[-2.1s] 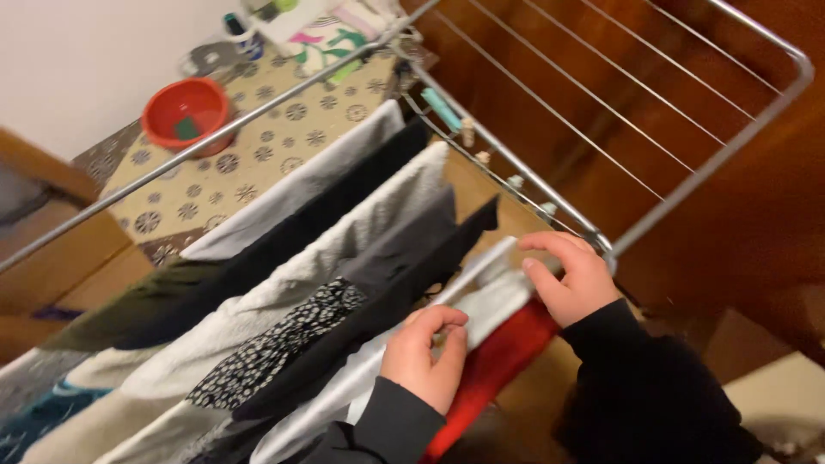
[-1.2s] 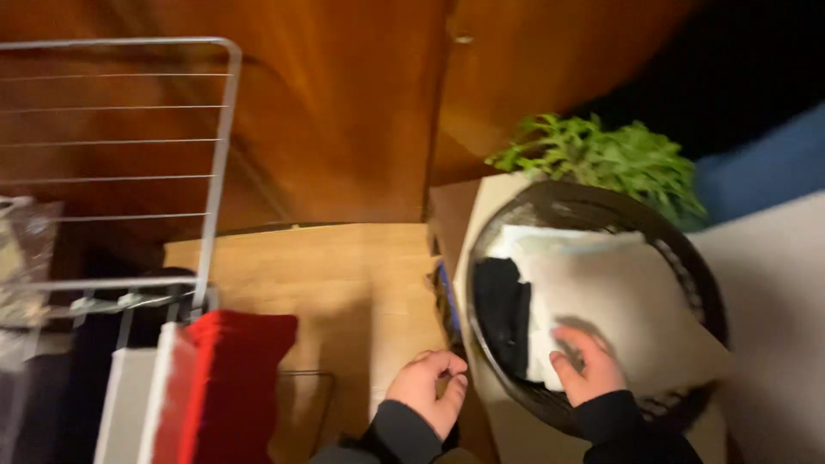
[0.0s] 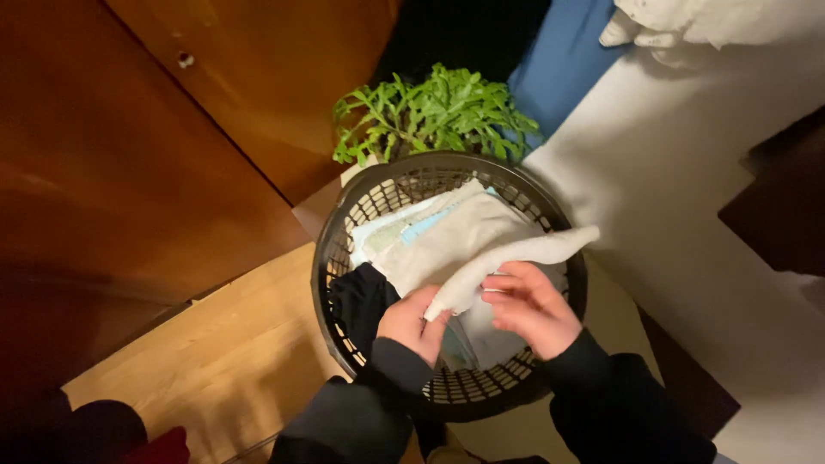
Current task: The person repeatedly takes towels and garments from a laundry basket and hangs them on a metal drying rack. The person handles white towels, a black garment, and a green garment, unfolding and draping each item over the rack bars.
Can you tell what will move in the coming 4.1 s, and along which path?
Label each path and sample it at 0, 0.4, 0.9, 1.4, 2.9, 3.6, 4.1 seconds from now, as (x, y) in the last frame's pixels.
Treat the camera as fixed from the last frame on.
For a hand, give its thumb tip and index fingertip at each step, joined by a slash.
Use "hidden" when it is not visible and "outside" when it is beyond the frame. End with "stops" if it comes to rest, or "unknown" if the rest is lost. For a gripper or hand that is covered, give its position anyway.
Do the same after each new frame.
off-white towel with faded floral print: (496, 273) (432, 282) (290, 395) outside outside hidden outside
left hand: (449, 312)/(452, 299) (414, 301)/(401, 325) (201, 457)/outside outside unknown
right hand: (491, 305)/(497, 270) (425, 321)/(418, 280) (304, 413)/(285, 383) outside unknown

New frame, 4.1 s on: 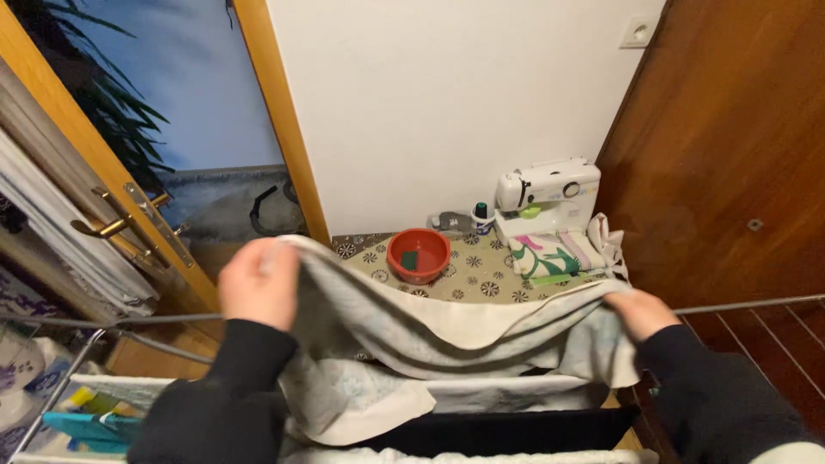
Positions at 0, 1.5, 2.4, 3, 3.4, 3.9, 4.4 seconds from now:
off-white towel with faded floral print: (445, 345) (514, 331) (538, 253) (495, 241) (479, 214) (490, 208) (475, 235)
left hand: (291, 251)/(294, 253) (502, 312)/(494, 283) (394, 245)/(391, 251) (357, 217)/(363, 226) (282, 172)/(296, 166) (316, 164)/(334, 171) (352, 198)/(347, 224)
right hand: (603, 297)/(600, 296) (518, 313)/(508, 288) (727, 188)/(724, 184) (696, 206)/(693, 178) (679, 153)/(673, 132) (762, 123)/(750, 103) (646, 132)/(640, 114)

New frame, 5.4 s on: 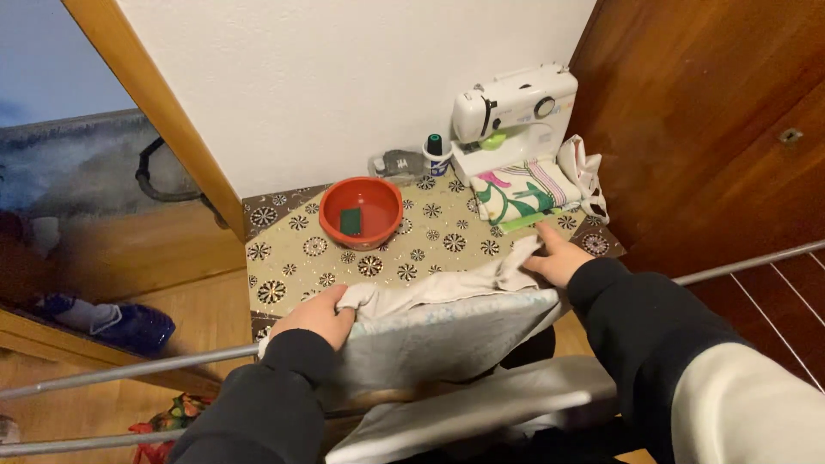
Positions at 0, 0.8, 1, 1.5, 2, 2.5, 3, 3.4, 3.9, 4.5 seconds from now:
off-white towel with faded floral print: (438, 329) (417, 341) (419, 341) (426, 335) (439, 344) (440, 359) stops
left hand: (350, 303)/(341, 285) (304, 354)/(266, 366) (304, 366)/(297, 374) (251, 303)/(261, 308) (278, 324)/(285, 323) (287, 394)/(282, 375) outside outside outside outside
right hand: (519, 258)/(532, 225) (532, 346)/(526, 318) (543, 334)/(539, 325) (617, 243)/(613, 224) (605, 262)/(597, 254) (620, 314)/(612, 301) (680, 452)/(658, 440) outside outside outside

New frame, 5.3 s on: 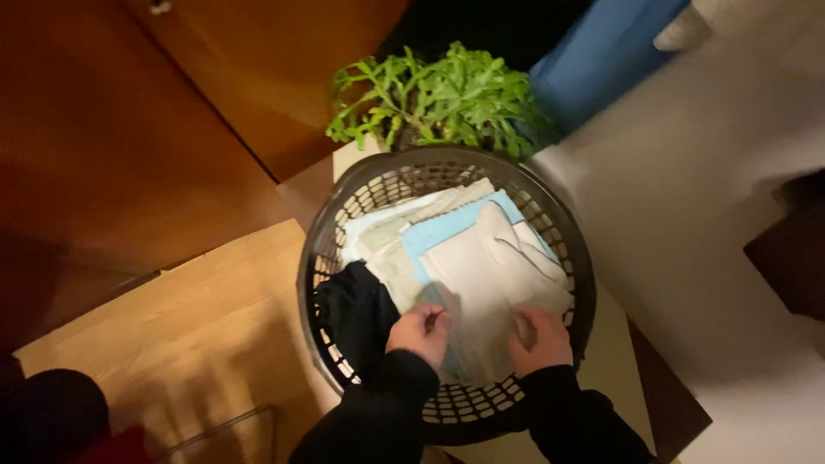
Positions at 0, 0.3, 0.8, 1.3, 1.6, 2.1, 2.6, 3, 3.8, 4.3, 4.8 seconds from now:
plain white towel: (490, 284) (498, 283) (481, 292) (380, 363) (275, 450) outside hidden hidden hidden hidden hidden
left hand: (444, 318)/(444, 316) (470, 307)/(461, 304) (461, 284)/(454, 300) (372, 328)/(378, 314) (283, 444)/(269, 385) outside unknown
right hand: (513, 333)/(517, 312) (518, 317)/(539, 287) (505, 327)/(500, 299) (421, 361)/(395, 304) (357, 414)/(327, 354) outside unknown

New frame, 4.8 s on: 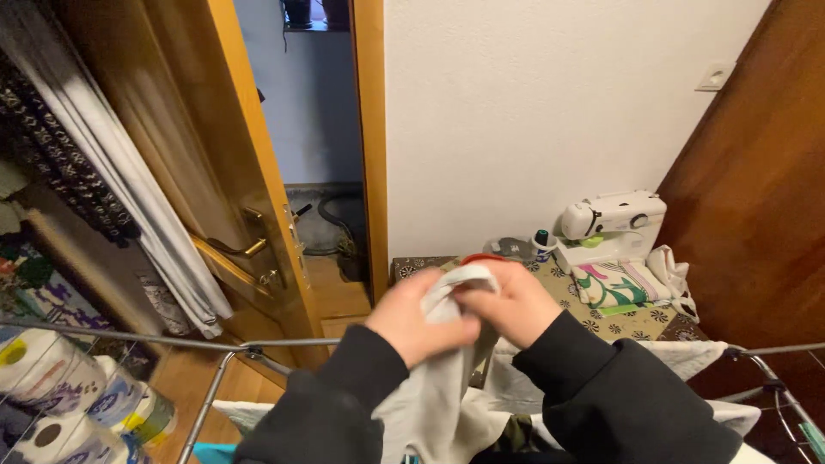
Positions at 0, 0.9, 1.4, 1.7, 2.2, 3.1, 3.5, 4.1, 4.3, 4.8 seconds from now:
plain white towel: (436, 367) (486, 291) (481, 291) (467, 284) (468, 300) (463, 364) (460, 365) (463, 370) (459, 363) (464, 367)
left hand: (469, 330)/(456, 304) (367, 218)/(373, 209) (341, 225)/(352, 206) (356, 212)/(357, 200) (403, 232)/(401, 220) (376, 346)/(379, 349) (373, 358)/(367, 361) (368, 347)/(367, 344) (414, 351)/(412, 330) (401, 366)/(397, 336)
right hand: (459, 300)/(450, 286) (629, 223)/(612, 212) (623, 240)/(615, 271) (606, 224)/(584, 227) (553, 248)/(552, 234) (561, 327)/(558, 328) (548, 361)/(560, 365) (557, 358)/(571, 350) (498, 355)/(499, 327) (525, 366)/(528, 333)

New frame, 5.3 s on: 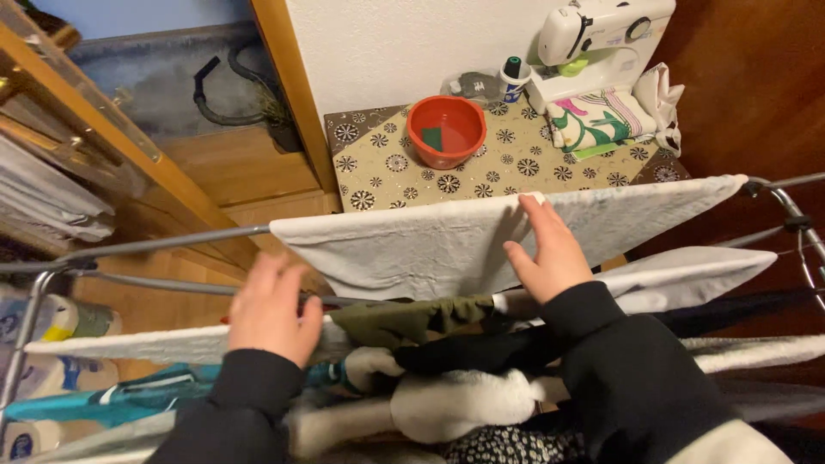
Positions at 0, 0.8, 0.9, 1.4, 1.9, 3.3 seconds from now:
left hand: (318, 304)/(305, 273) outside outside outside outside outside
right hand: (509, 249)/(522, 200) outside outside outside outside outside

